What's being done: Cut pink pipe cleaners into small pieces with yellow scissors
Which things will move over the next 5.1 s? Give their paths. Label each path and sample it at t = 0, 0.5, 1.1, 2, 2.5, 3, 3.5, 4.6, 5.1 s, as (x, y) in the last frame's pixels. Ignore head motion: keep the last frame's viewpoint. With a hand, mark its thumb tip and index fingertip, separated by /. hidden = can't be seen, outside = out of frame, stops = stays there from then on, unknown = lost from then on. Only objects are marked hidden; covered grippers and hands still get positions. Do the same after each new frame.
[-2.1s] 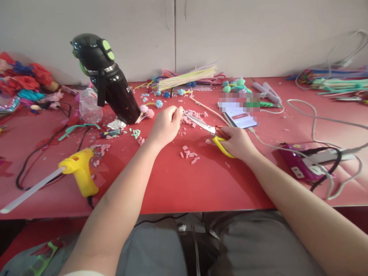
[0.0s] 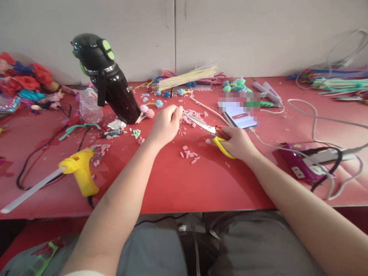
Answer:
left hand: (181, 107)/(176, 121) (181, 106)/(176, 120) (183, 106)/(176, 121) (184, 103)/(175, 121) (184, 103)/(175, 121) (183, 104)/(174, 121) (181, 105)/(176, 121) (190, 125)/(192, 127) (189, 123)/(191, 125)

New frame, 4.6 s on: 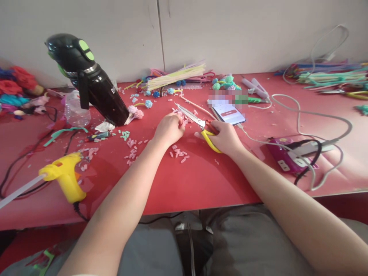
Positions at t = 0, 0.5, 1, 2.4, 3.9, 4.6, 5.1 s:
small pink pipe cleaner piece: hidden hidden hidden hidden (192, 135) (194, 135) (171, 110)
left hand: (180, 125)/(182, 127) (178, 123)/(181, 125) (177, 122)/(180, 125) (178, 124)/(180, 123) (189, 135)/(191, 138) (196, 135)/(193, 137) (170, 109)/(170, 115)
right hand: (193, 134)/(217, 133) (192, 133)/(217, 132) (193, 133)/(217, 132) (194, 133)/(217, 133) (191, 138)/(210, 134) (192, 135)/(207, 132) (194, 132)/(217, 134)

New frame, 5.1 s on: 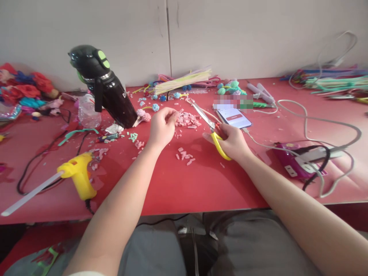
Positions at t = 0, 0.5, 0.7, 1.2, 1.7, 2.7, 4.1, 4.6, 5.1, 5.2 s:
yellow-handled scissors: (213, 130) (209, 133) (209, 132) (208, 133) stops
right hand: (201, 135)/(224, 137) (198, 139)/(223, 139) (198, 138)/(224, 139) (204, 137)/(221, 141) (208, 138)/(219, 144) (197, 139)/(223, 141) stops

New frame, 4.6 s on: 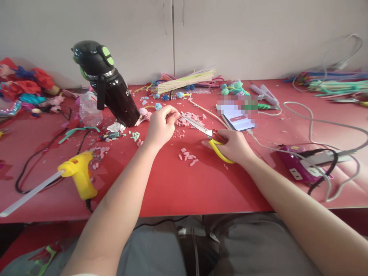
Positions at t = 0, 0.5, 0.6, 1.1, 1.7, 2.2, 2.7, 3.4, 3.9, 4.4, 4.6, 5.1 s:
left hand: (180, 111)/(176, 119) (178, 113)/(177, 119) (177, 114)/(177, 120) (178, 114)/(176, 119) (176, 115)/(176, 119) stops

